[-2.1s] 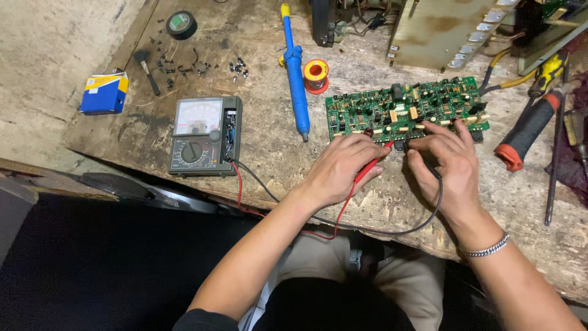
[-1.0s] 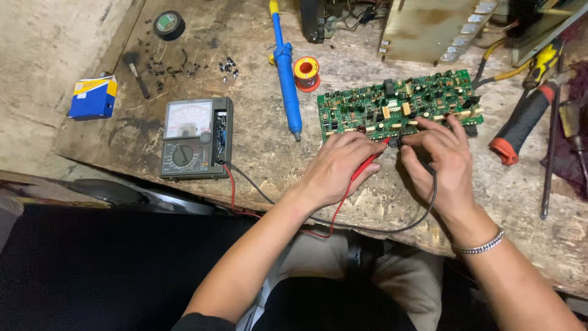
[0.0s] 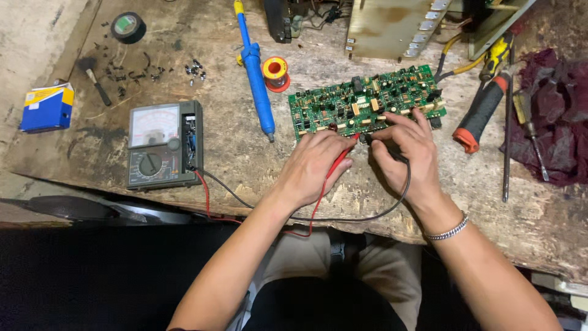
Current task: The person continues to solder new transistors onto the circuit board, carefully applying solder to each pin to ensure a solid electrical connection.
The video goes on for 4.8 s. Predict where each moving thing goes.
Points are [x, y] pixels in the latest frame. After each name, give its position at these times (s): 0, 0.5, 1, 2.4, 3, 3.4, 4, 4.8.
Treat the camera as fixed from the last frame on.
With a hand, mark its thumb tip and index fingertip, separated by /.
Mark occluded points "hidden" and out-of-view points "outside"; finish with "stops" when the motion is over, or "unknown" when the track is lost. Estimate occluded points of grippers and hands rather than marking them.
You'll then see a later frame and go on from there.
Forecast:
red multimeter probe: [340, 158] [339, 158] [338, 158] [338, 158] [339, 156] [344, 155] [357, 155] [355, 159]
black multimeter probe: [394, 154] [395, 151] [397, 150] [399, 150] [403, 151] [418, 149] [412, 147] [404, 153]
left hand: [352, 162]/[353, 146] [350, 161]/[351, 148] [349, 162]/[349, 147] [350, 162]/[350, 147] [349, 161]/[350, 144] [355, 159]/[358, 142] [364, 159]/[368, 144] [367, 164]/[368, 142]
right hand: [375, 142]/[375, 140] [375, 141]/[376, 138] [377, 139]/[377, 137] [378, 137]/[378, 136] [382, 139]/[383, 138] [401, 134]/[401, 133] [394, 134]/[395, 132] [386, 135]/[387, 138]

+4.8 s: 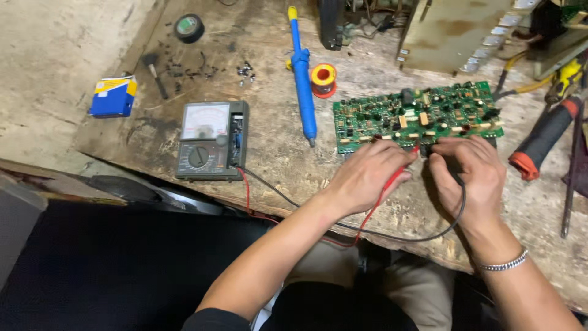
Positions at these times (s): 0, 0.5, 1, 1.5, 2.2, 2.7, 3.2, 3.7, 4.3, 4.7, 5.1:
red multimeter probe: [398, 172] [399, 170] [402, 169] [391, 129] [393, 124] [395, 125] [396, 127] [398, 134] [402, 142] [403, 143] [410, 164]
black multimeter probe: [453, 172] [455, 170] [463, 167] [460, 168] [457, 165] [456, 168] [455, 168] [470, 166] [464, 166] [460, 167] [452, 167]
left hand: [411, 178]/[414, 156] [409, 174]/[414, 160] [412, 174]/[413, 161] [407, 132]/[408, 117] [407, 128]/[405, 121] [409, 128]/[409, 122] [410, 130]/[410, 125] [411, 135]/[414, 130] [414, 145]/[417, 140] [414, 146]/[417, 142] [423, 154]/[419, 151]
right hand: [435, 151]/[435, 154] [436, 153]/[436, 151] [440, 152]/[439, 150] [437, 150]/[439, 149] [435, 149]/[436, 149] [434, 151]/[436, 151] [432, 153]/[434, 153] [448, 147]/[449, 148] [443, 148]/[443, 149] [441, 149]/[444, 152] [435, 152]/[437, 154]

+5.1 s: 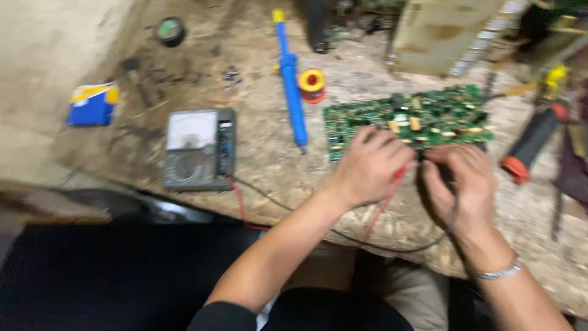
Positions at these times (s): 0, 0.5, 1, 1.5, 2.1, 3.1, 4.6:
red multimeter probe: [401, 172] [401, 166] [407, 175] [408, 175] [405, 177] [404, 177] [394, 154]
left hand: [414, 162]/[409, 159] [415, 160]/[406, 158] [418, 172]/[412, 166] [412, 175]/[412, 170] [411, 173]/[405, 176] [412, 172]/[405, 171] [407, 156]/[409, 151]

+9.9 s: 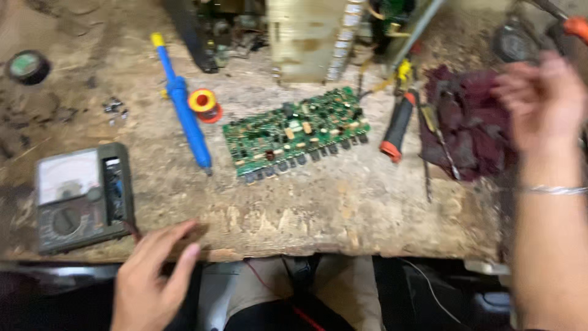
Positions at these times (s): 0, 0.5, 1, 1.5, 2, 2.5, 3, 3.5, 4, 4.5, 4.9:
black multimeter probe: [305, 239] [285, 278] stops
green circuit board: [296, 132] [286, 129] [289, 133] [358, 130] [356, 124] [346, 123] [350, 132] [357, 134] [351, 134] [338, 136] [339, 139]
orange-handled soldering iron: [571, 25] [556, 55] [538, 91] [514, 136] [469, 145] [422, 107] [434, 127] [438, 159] [449, 174] [400, 195] [390, 197]
left hand: [198, 249]/[198, 226] [269, 162]/[268, 147] [274, 158]/[272, 151] [308, 150]/[308, 146] [316, 139]/[318, 125] [335, 163]/[333, 159] [336, 153]/[329, 154] [339, 150]/[340, 156] [332, 150]/[332, 149] [313, 160]/[315, 162] [317, 158]/[316, 161]

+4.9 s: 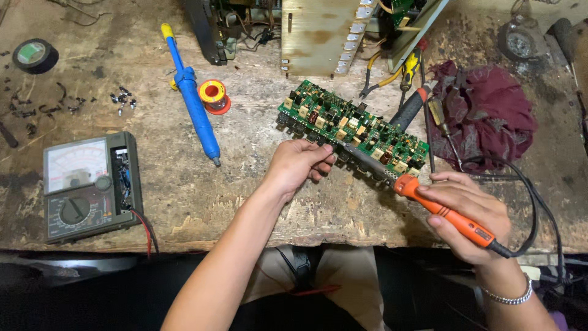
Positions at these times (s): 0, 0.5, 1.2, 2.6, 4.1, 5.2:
orange-handled soldering iron: [409, 187] [399, 184] [397, 189] [452, 190] [432, 196] [400, 211]
left hand: [332, 150]/[330, 154] [331, 150]/[329, 155] [331, 151]/[329, 157] [272, 138]/[274, 142] [348, 203]/[351, 206] [320, 163]/[319, 166]
right hand: [429, 218]/[424, 194] [419, 214]/[412, 191] [411, 221]/[404, 199] [464, 225]/[470, 201] [421, 230]/[429, 220] [410, 236]/[408, 218]

